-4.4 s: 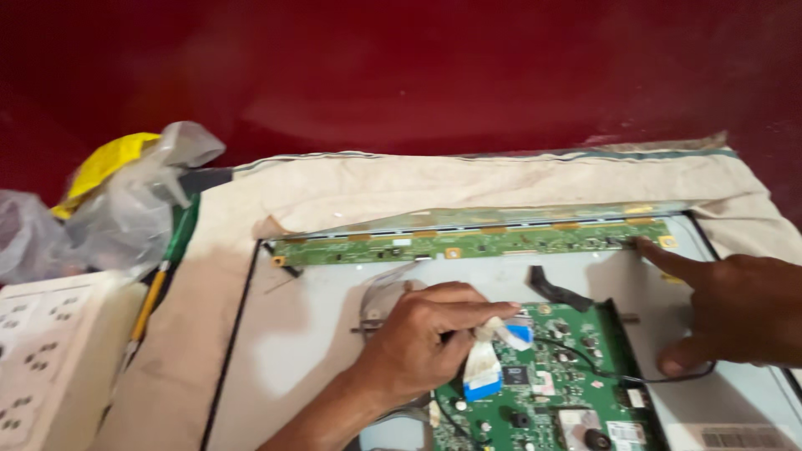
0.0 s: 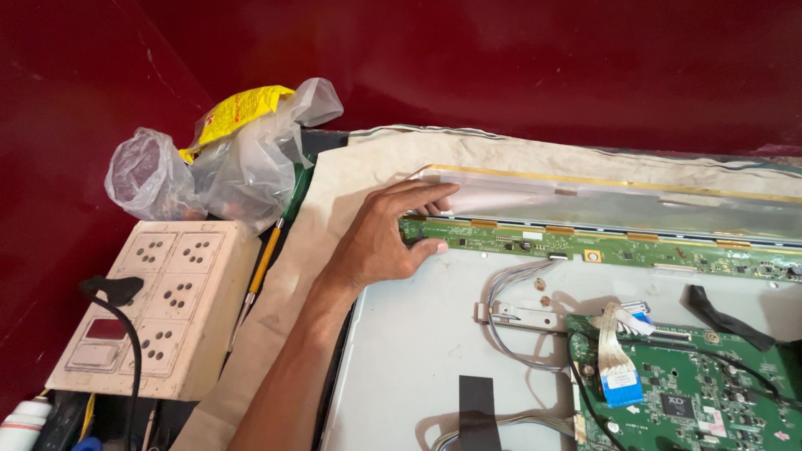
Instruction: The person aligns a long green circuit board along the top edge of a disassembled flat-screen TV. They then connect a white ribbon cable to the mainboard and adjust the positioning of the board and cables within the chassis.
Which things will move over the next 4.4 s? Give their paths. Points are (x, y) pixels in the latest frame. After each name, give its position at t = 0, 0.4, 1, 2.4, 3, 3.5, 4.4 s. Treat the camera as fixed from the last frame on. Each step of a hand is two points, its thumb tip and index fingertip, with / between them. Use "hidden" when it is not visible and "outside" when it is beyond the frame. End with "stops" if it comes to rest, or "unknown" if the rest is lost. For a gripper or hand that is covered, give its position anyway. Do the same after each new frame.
silver foil cover strip with yellow edge: (627, 204) (630, 203) (629, 202) (634, 205) (633, 208) (636, 205) (646, 203)
left hand: (441, 251)/(456, 187) (437, 244)/(454, 186) (403, 227)/(446, 174) (375, 212)/(405, 165) (371, 200)/(396, 164) (383, 193)/(403, 172) (381, 211)/(412, 178)

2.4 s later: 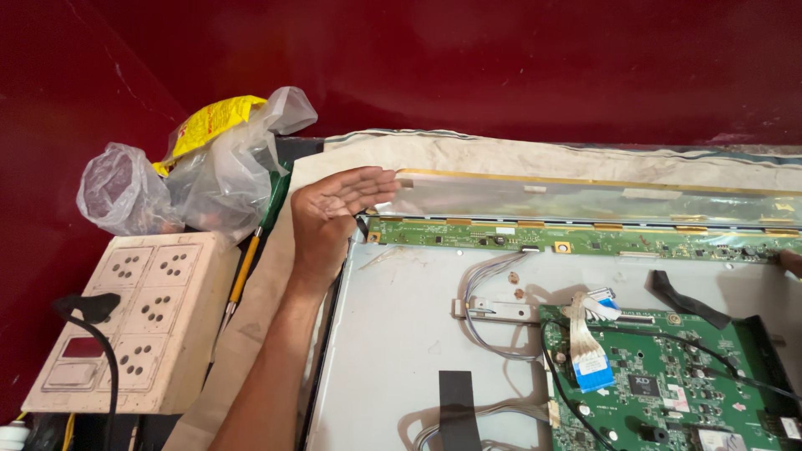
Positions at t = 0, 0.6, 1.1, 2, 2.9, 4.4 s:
white ribbon cable with blue ends: (583, 333) (583, 333) (583, 333) (583, 333) (583, 333) (614, 311)
left hand: (350, 217)/(377, 169) (346, 205)/(368, 169) (358, 198)/(376, 176) (357, 216)/(385, 181) (361, 215)/(385, 181) (360, 211)/(383, 178)
right hand: (757, 323)/(748, 268) (763, 324)/(753, 274) (774, 317)/(764, 271) (723, 304)/(713, 260) (725, 296)/(688, 238) (642, 395)/(633, 355)

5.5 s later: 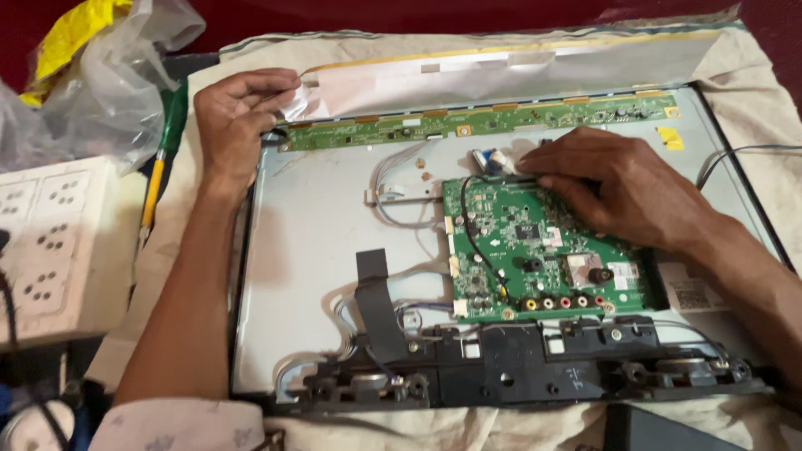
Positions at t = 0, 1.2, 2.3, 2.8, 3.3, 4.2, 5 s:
white ribbon cable with blue ends: (504, 163) (527, 173) (509, 162) stops
silver foil cover strip with yellow edge: (495, 76) (480, 94) stops
thin black power cable: (501, 177) (576, 176) (566, 172) stops
narrow black tape strip: (279, 134) (305, 113) stops
wide black tape strip: (377, 302) (389, 283) (405, 267) (411, 255) (397, 278) (383, 313) (375, 309)
left hand: (270, 122)/(285, 85) (392, 257)/(398, 237) (410, 251)/(404, 235) (413, 236)/(414, 229) (402, 254)/(401, 239) (422, 300)/(413, 282) (424, 299)/(410, 284)
right hand: (546, 183)/(527, 168) (614, 197)/(594, 169) unknown

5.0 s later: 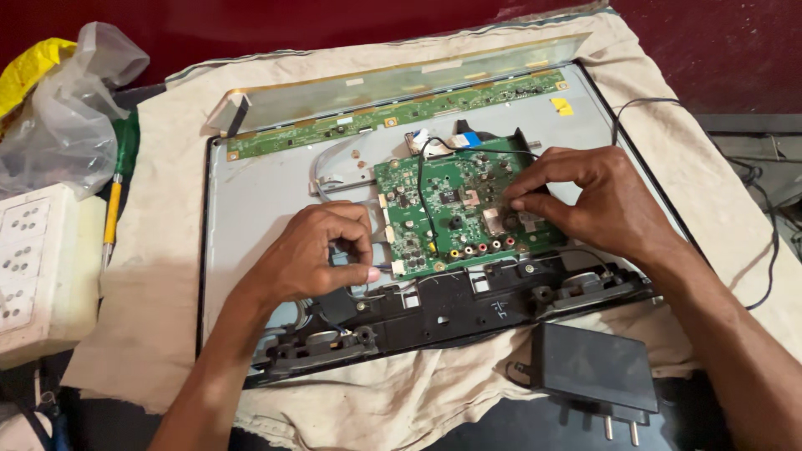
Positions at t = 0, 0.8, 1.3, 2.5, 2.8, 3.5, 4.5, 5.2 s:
right hand: (516, 209)/(506, 193) (544, 169)/(542, 157) (541, 169)/(541, 157) (550, 170)/(547, 137) (529, 196)/(538, 140) (554, 174)/(554, 144) (569, 147)/(571, 117) (563, 170)/(555, 155)

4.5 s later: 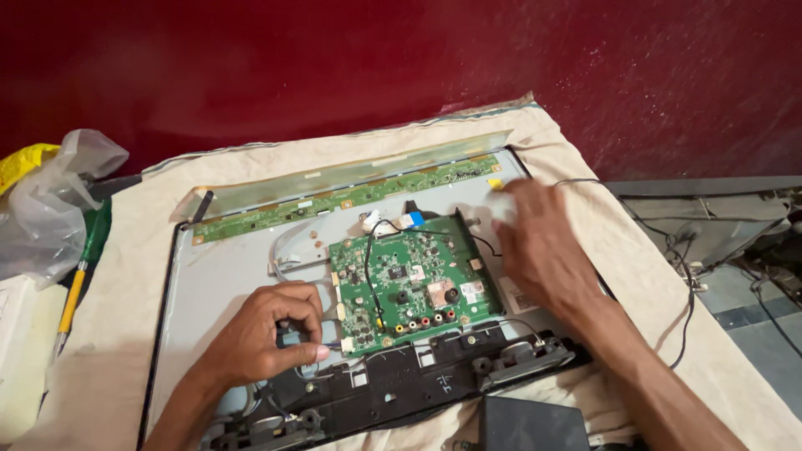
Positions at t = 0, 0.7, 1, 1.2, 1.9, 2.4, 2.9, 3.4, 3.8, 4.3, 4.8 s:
left hand: (323, 360)/(308, 346) (320, 360)/(303, 352) (321, 359)/(302, 349) (319, 359)/(302, 351) (319, 356)/(306, 349) (317, 359)/(304, 349) (316, 358)/(302, 350) (315, 357)/(301, 349) (315, 358)/(301, 350) (314, 358)/(300, 350) (311, 344)/(303, 339)
right hand: (499, 223)/(499, 197) (499, 241)/(491, 227) (491, 228)/(498, 203) (500, 239)/(489, 219) (485, 240)/(490, 210) (488, 236)/(493, 210) (484, 241)/(484, 210) stops

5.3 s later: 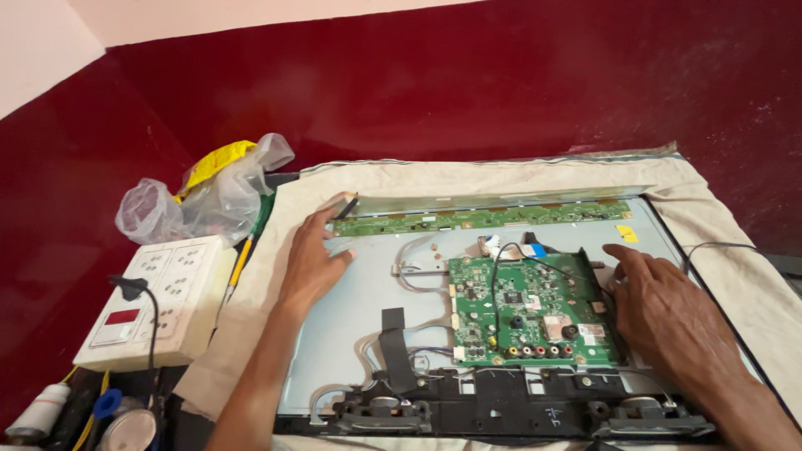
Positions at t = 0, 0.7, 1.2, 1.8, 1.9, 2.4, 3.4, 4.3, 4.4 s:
narrow black tape strip: (347, 209) (292, 189) (285, 186) (289, 199) (288, 194) (304, 198) (334, 207) hidden hidden
left hand: (350, 251)/(336, 211) (306, 198)/(309, 204) (300, 197)/(301, 205) (293, 197)/(295, 203) (294, 190)/(296, 196) (320, 185)/(313, 198) (314, 195)/(309, 201) (351, 216)/(343, 213) (366, 232)/(361, 221)
right hand: (623, 284)/(620, 247) (628, 288)/(633, 260) (629, 298)/(636, 278) (636, 297)/(644, 277) (631, 301)/(639, 281) (624, 283)/(632, 260) (599, 275)/(595, 242) stops

